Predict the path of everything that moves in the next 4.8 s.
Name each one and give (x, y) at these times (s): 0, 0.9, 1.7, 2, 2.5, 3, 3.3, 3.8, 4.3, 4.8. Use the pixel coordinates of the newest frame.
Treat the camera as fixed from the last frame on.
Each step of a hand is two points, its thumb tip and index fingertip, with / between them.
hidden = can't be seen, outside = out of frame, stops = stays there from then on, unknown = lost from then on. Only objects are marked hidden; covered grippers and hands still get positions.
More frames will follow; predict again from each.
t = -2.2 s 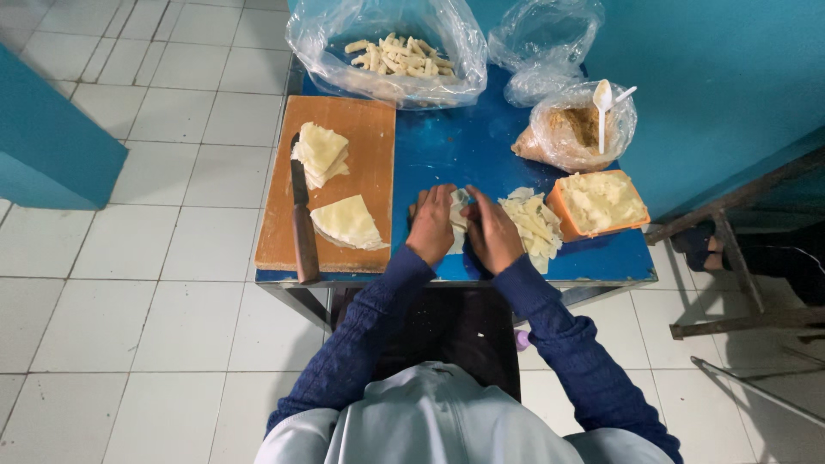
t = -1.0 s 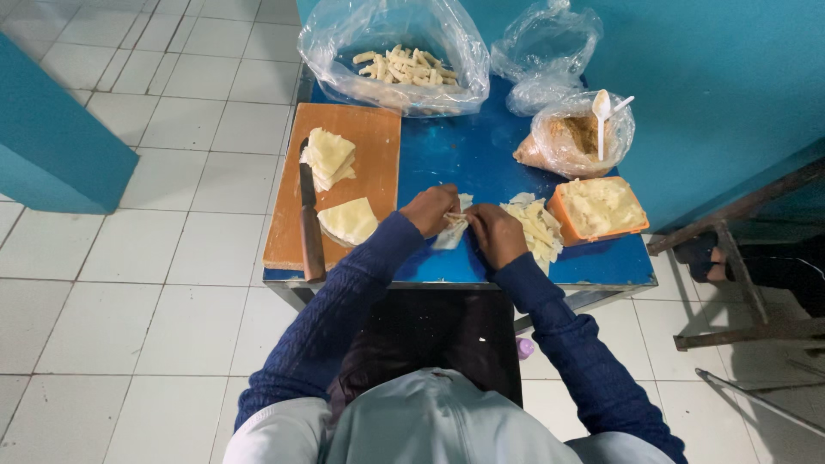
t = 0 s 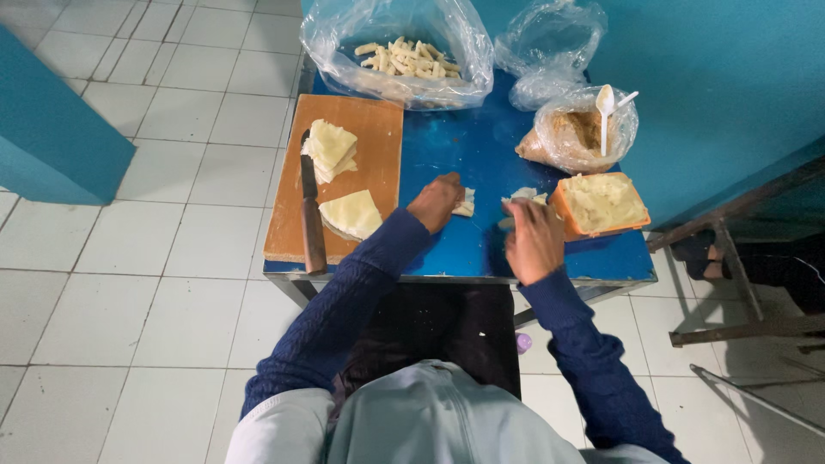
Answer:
small rolled pastry wrapper: (465, 202) (458, 203) (462, 201) (461, 201) (465, 197) (468, 200) (467, 195) (469, 185) (457, 80) hidden
wedge-shaped stack of pastry wrappers: (352, 214) (352, 214) (352, 214) (352, 214) (352, 214) (352, 214) (352, 214) (352, 214) (365, 217) (373, 215)
left hand: (456, 201)/(459, 202) (438, 203)/(443, 194) (451, 206)/(451, 203) (453, 194)/(451, 194) (456, 199)/(455, 199) (459, 191)/(460, 193) (450, 192)/(460, 179) (358, 190)/(351, 179) (363, 214)/(339, 202) (377, 202)/(359, 182)
right hand: (514, 229)/(505, 208) (459, 214)/(463, 209) (463, 206)/(465, 205) (461, 214)/(466, 204) (465, 208)/(468, 203) (481, 206)/(476, 190) (485, 209)/(479, 177) (481, 198)/(496, 149) (467, 91)/(497, 54) (377, 232)/(383, 178)

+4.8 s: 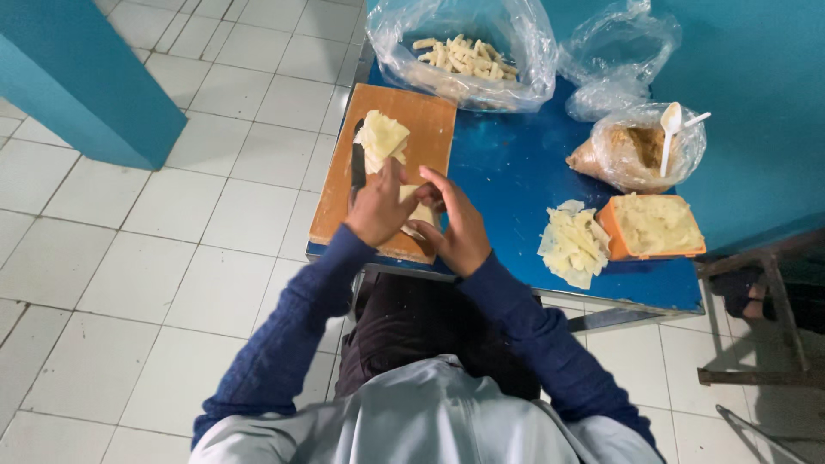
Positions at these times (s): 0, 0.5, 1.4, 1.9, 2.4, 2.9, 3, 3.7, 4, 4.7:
wedge-shaped stack of pastry wrappers: (415, 210) (448, 226) (435, 230) (454, 235) (464, 242) (462, 248) (464, 254) (457, 263) stops
thin translucent pastry sheet: hidden hidden (524, 187) (497, 199) stops
thin translucent pastry sheet: hidden hidden hidden hidden hidden (491, 244) (500, 229) (490, 209) stops
left hand: (415, 197)/(399, 175) (459, 227)/(439, 202) (419, 222)/(415, 207) (443, 234)/(430, 223) (462, 248)/(448, 228) (454, 249)/(441, 231) (456, 253)/(444, 236) (448, 264)/(436, 244) (443, 261)/(431, 243) (442, 261)/(432, 244)
right hand: (414, 227)/(427, 174) (465, 222)/(486, 176) (528, 180)/(548, 149) (488, 235)/(506, 186) (475, 250)/(485, 203) (502, 233)/(502, 205) (517, 219)/(517, 191) (502, 228)/(502, 185) (506, 232)/(503, 189) (517, 231)/(503, 194)

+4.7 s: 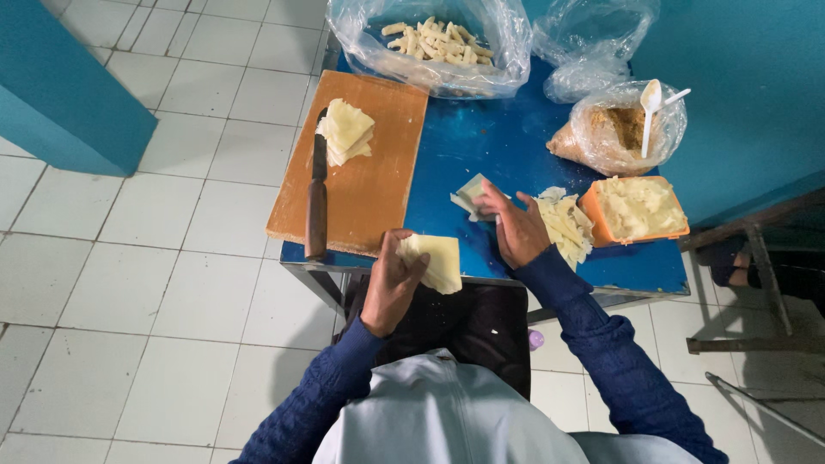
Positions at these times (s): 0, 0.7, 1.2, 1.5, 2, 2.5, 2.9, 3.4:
wedge-shaped stack of pastry wrappers: (434, 262) (448, 263) (447, 250) (451, 260) (444, 268) (446, 259) (447, 257) (444, 248)
thin translucent pastry sheet: hidden hidden hidden (467, 247) (471, 200) stops
left hand: (427, 256)/(416, 239) (441, 256)/(432, 241) (446, 245)/(433, 234) (453, 255)/(432, 239) (439, 260)/(428, 247) (422, 252)/(426, 242) (429, 251)/(428, 238) (443, 250)/(434, 235)
right hand: (502, 219)/(486, 183) (502, 229)/(484, 181) (453, 271)/(469, 213) (478, 248)/(483, 210) (483, 214)/(487, 175) (490, 224)/(502, 178) (482, 223)/(490, 181) (454, 261)/(466, 215)

